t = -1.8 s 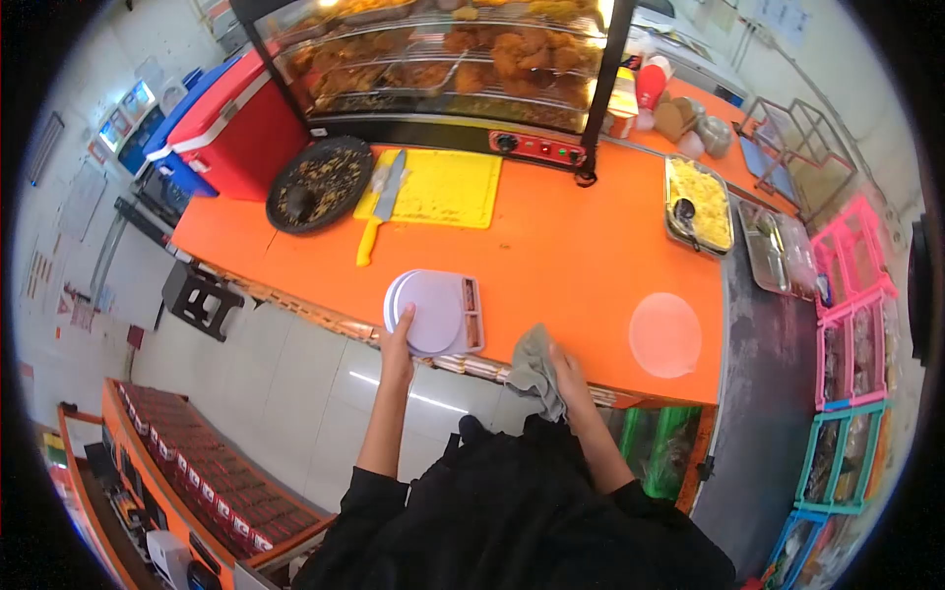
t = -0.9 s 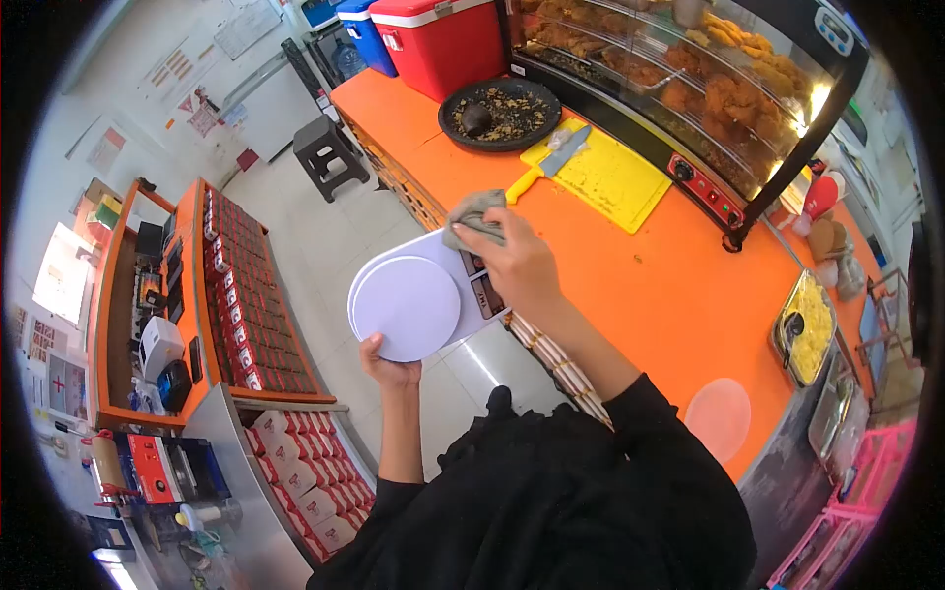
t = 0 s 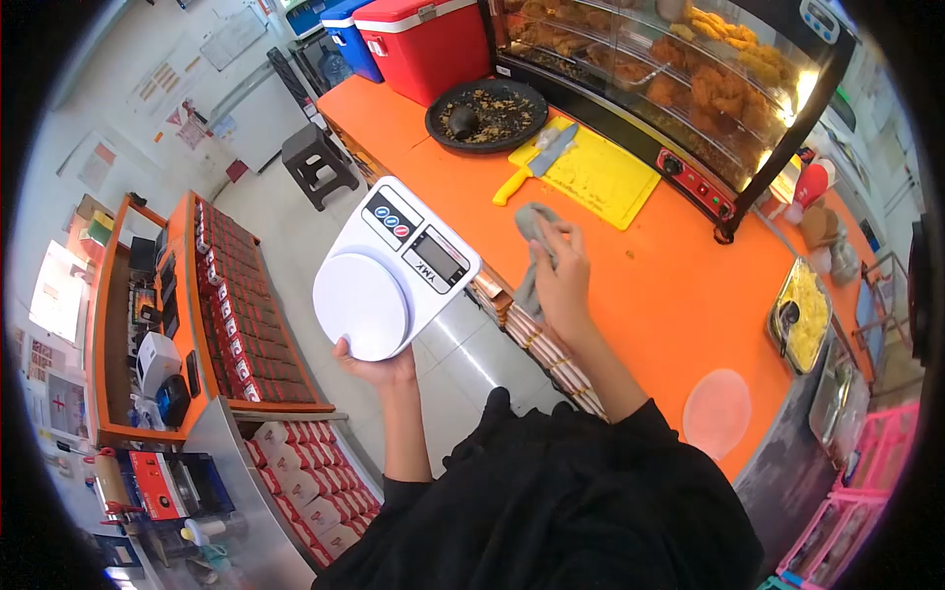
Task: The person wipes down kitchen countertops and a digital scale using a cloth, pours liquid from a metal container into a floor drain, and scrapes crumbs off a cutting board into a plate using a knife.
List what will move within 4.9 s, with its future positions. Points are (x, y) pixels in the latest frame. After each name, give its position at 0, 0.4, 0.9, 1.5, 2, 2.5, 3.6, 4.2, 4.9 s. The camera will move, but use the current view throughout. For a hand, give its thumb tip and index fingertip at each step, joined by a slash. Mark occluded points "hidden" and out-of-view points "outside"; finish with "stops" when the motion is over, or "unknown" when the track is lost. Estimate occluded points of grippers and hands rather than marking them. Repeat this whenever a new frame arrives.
white digital kitchen scale: (391, 271) (432, 285) (581, 261) (606, 308) (430, 421) (449, 397) (400, 306) (496, 269) (688, 261)
grey cloth: (533, 254) (483, 223) (622, 430) (698, 360) (706, 277) (682, 231) (613, 329) (528, 369) (670, 483)
left hand: (342, 338)/(348, 298) (378, 332)/(387, 285) (535, 245)/(544, 229) (582, 286)/(580, 274) (403, 415)/(400, 399) (413, 412)/(410, 397) (344, 330)/(352, 309) (453, 261)/(458, 248) (715, 232)/(701, 218)
right hand: (537, 249)/(535, 216) (507, 263)/(479, 232) (649, 435)/(660, 414) (756, 353)/(747, 338) (708, 262)/(720, 249) (683, 210)/(690, 200) (640, 309)/(640, 296) (542, 357)/(538, 347) (752, 456)/(744, 441)

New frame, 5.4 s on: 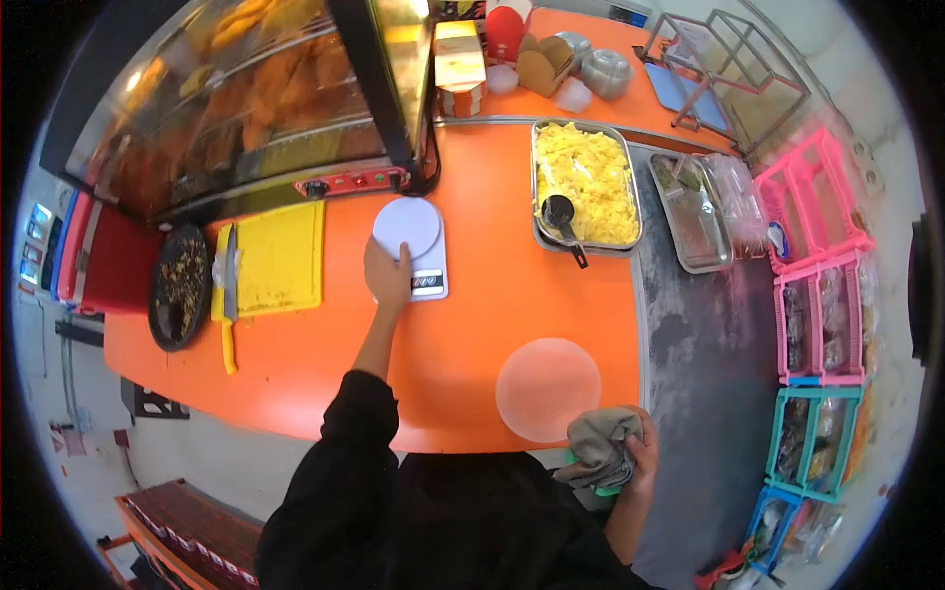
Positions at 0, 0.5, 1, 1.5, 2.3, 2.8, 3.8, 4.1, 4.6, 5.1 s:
grey cloth: (600, 450) (633, 409) (363, 374) stops
yellow-handled knife: (230, 299) (230, 299) (230, 299) (233, 299) (273, 289) stops
clear plastic glove: (220, 268) (220, 268) (220, 268) (219, 264) (199, 306) (219, 347) (230, 368) (219, 366) (144, 460) (191, 558)
left hand: (405, 248)/(373, 238) (498, 394)/(497, 370) (280, 390)/(282, 375) (202, 286)/(204, 279) (175, 336)/(171, 328) (196, 385)/(185, 385) (214, 410)/(203, 414) (177, 373)/(175, 376) (138, 473)/(140, 476) (190, 570)/(190, 569)
right hand: (633, 438)/(624, 409) (642, 430)/(646, 394) (295, 380)/(295, 351) (207, 363)/(210, 341) (249, 352)/(241, 332) (192, 352)/(192, 339) (205, 376)/(182, 350) (209, 404)/(203, 391) (186, 442)/(196, 436) (187, 561)/(187, 560)

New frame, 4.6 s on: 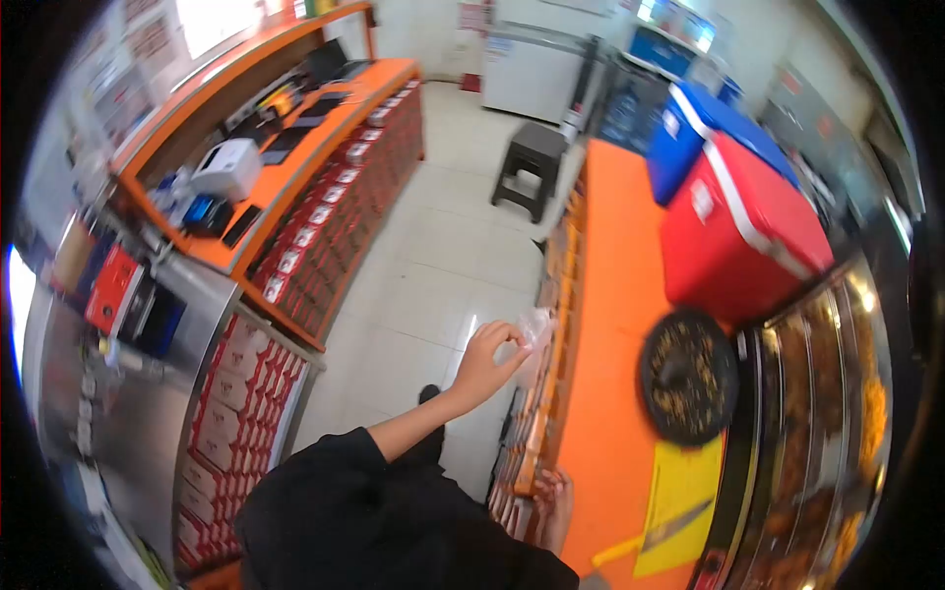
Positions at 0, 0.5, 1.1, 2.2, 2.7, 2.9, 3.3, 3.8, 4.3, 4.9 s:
grey cloth: (595, 583) (595, 583) (595, 583) (595, 583) (595, 583) (585, 587) outside stops
yellow-handled knife: (651, 537) (651, 537) (651, 537) (651, 537) (651, 537) (651, 537) (651, 537) (650, 538) (629, 561) (625, 583)
yellow cutting board: (682, 501) (682, 501) (682, 501) (682, 501) (682, 501) (682, 501) (682, 501) (673, 505) (673, 505) (644, 550)
clear plastic glove: (534, 338) (315, 217) (163, 152) hidden hidden hidden hidden hidden hidden hidden
left hand: (528, 350)/(520, 345) (320, 250)/(322, 246) (223, 209)/(218, 211) (377, 364)/(371, 372) (556, 478)/(563, 481) (589, 500)/(596, 499) (621, 475)/(628, 469) (671, 472)/(677, 449) (671, 478)/(679, 451) (630, 514)/(641, 504)
right hand: (563, 484)/(558, 469) (334, 238)/(336, 232) (169, 161)/(164, 162) (196, 278)/(184, 275) (493, 574)/(508, 586) outside outside (608, 553)/(624, 559) (583, 577)/(600, 584) outside

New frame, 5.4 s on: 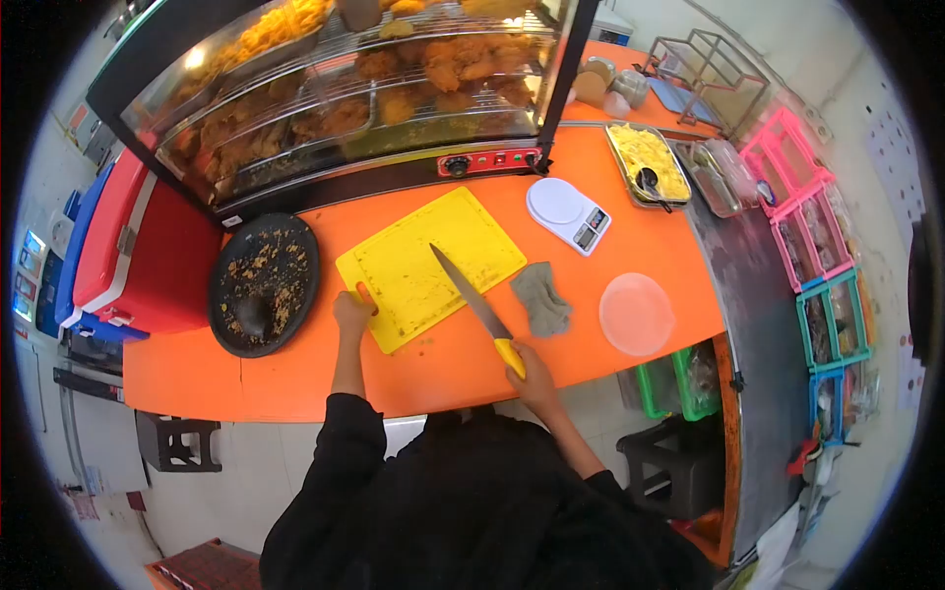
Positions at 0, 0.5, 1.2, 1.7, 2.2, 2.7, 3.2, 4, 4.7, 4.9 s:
yellow-handled knife: (483, 310) (525, 322) (444, 296) (315, 341) (259, 289) (212, 303) (259, 294) (210, 296) (194, 304) (249, 286)
yellow cutting board: (431, 267) (432, 293) (230, 319) (188, 295) stops
left hand: (371, 308)/(355, 303) (384, 350)/(391, 335) (176, 358)/(189, 336) (145, 293)/(154, 291) (140, 292)/(155, 292) (132, 286)/(154, 285) (133, 285)/(154, 286) (130, 286)/(154, 285) (147, 302)/(155, 294) (146, 308)/(152, 295)
right hand: (510, 368)/(517, 345) (541, 383)/(542, 364) (449, 373)/(454, 355) (316, 390)/(323, 374) (267, 328)/(279, 318) (220, 337)/(236, 325) (263, 321)/(276, 309) (218, 327)/(234, 316) (210, 319)/(225, 315) (247, 306)/(260, 303)

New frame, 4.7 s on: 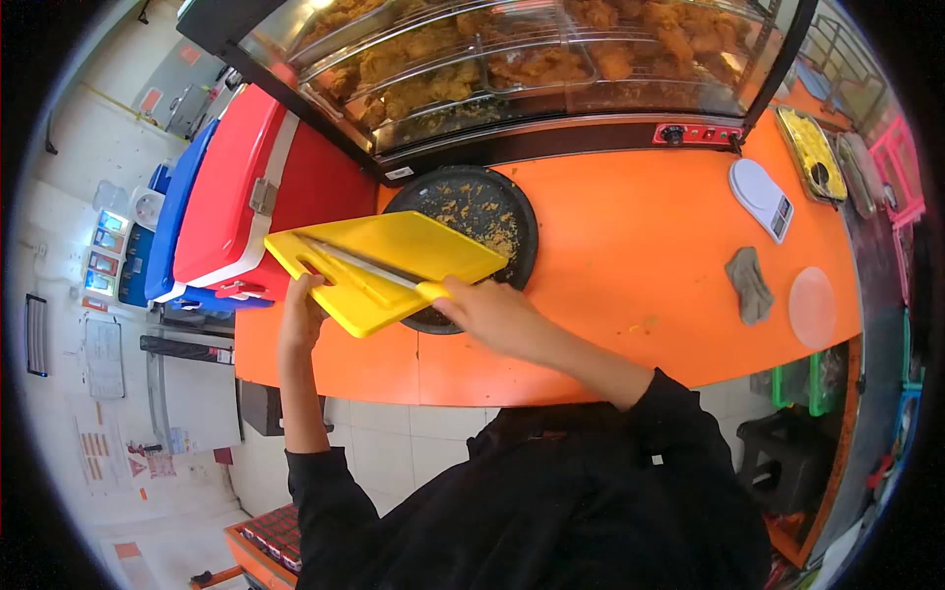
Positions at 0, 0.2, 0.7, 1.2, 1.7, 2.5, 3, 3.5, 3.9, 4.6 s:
yellow-handled knife: (388, 276) (457, 252) (461, 250) (484, 249) (443, 283) (395, 178) (513, 254) (356, 193) (447, 229) (457, 222)
yellow cutting board: (385, 268) (384, 275) (385, 289) (386, 289) (388, 294) (395, 300) (392, 302) (391, 303) (389, 302) (397, 315)
left hand: (314, 276)/(322, 264) (319, 287)/(321, 266) (333, 321)/(316, 282) (343, 336)/(315, 291) (346, 342)/(320, 296) (370, 387)/(348, 352) (365, 388)/(342, 357) (373, 394)/(343, 356) (369, 387)/(354, 360) (385, 407)/(370, 384)
right hand: (448, 301)/(461, 294) (482, 279)/(493, 275) (490, 283)/(496, 276) (508, 289)/(518, 286) (499, 331)/(509, 318) (435, 196)/(447, 231) (569, 273)/(579, 305) (447, 238)/(447, 214) (542, 291)/(531, 269) (565, 242)/(597, 186)

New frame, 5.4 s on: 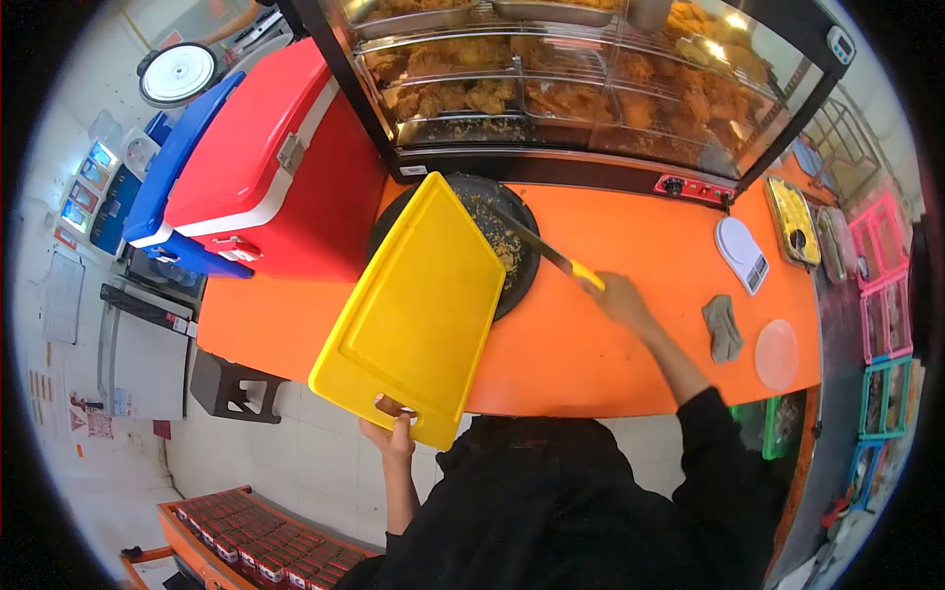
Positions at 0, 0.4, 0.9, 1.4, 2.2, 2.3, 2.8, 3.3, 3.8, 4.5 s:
yellow-handled knife: (543, 248) (540, 266) (481, 327) (500, 305) (507, 311) (510, 292) (523, 266) (488, 311) (527, 347) (496, 337)
yellow cutting board: (413, 311) (418, 307) (415, 299) (411, 297) (413, 292) (414, 292) (419, 295) (411, 290) stops
left hand: (401, 416)/(382, 393) (404, 410)/(389, 386) (396, 372)/(384, 345) (397, 369)/(383, 340) (404, 357)/(388, 318) (407, 359)/(391, 320) (415, 366)/(398, 326) (399, 346)/(381, 309) (380, 332)/(359, 296) (377, 320)/(365, 292)
right hand: (582, 282)/(595, 288) (574, 310)/(584, 319) (563, 388)/(580, 371) (573, 364)/(592, 354) (600, 368)/(618, 355) (594, 350)/(612, 340) (575, 326)/(595, 323) (579, 377)/(596, 361) (610, 401)/(617, 367) (585, 397)/(593, 367)

